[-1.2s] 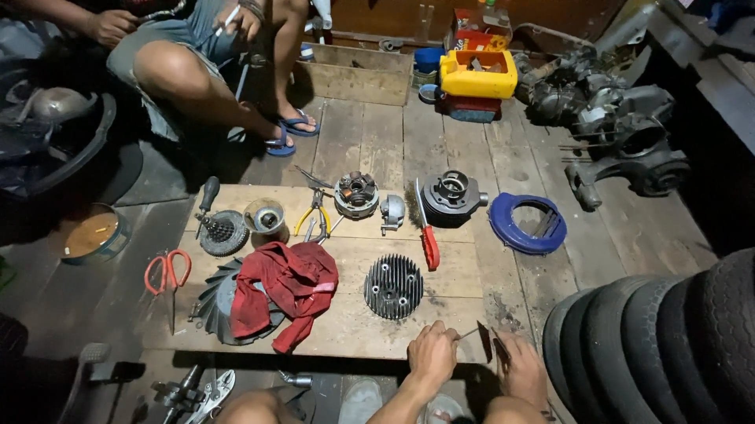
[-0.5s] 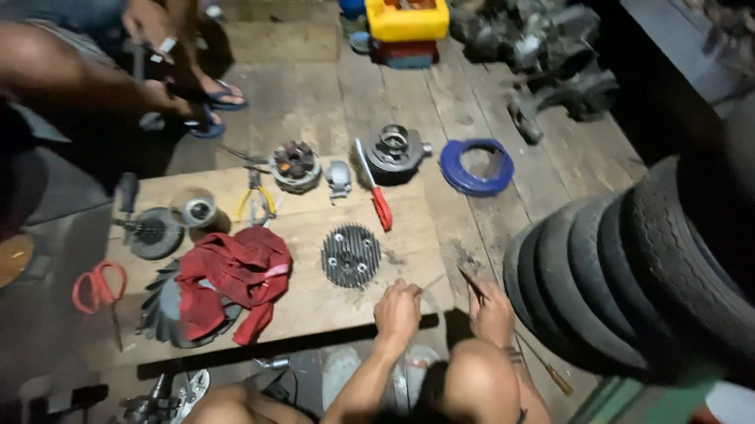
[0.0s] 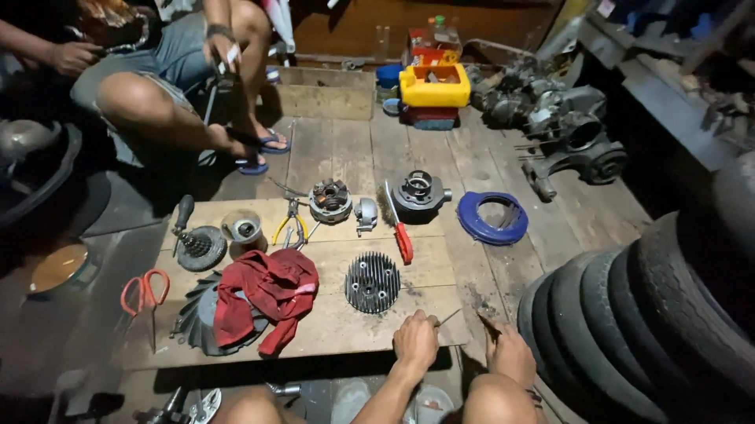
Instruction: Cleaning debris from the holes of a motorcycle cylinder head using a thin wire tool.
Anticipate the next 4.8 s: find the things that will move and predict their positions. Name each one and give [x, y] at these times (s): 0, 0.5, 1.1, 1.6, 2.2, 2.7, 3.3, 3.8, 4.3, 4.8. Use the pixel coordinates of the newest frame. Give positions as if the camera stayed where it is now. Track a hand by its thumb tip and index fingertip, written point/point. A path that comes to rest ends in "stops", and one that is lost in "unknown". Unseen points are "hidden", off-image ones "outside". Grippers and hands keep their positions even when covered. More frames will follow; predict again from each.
dark flat piece of sandpaper: [487, 324] [536, 364] [513, 366] [493, 329] [480, 320] [467, 321] stops
right hand: [488, 334]/[490, 322] [537, 370]/[548, 394] [518, 382]/[517, 366] [493, 334]/[497, 336] [478, 321]/[479, 315] [477, 326]/[474, 317] [476, 332]/[476, 326] [478, 331]/[472, 317] [471, 330]/[469, 317] [468, 336]/[474, 315]

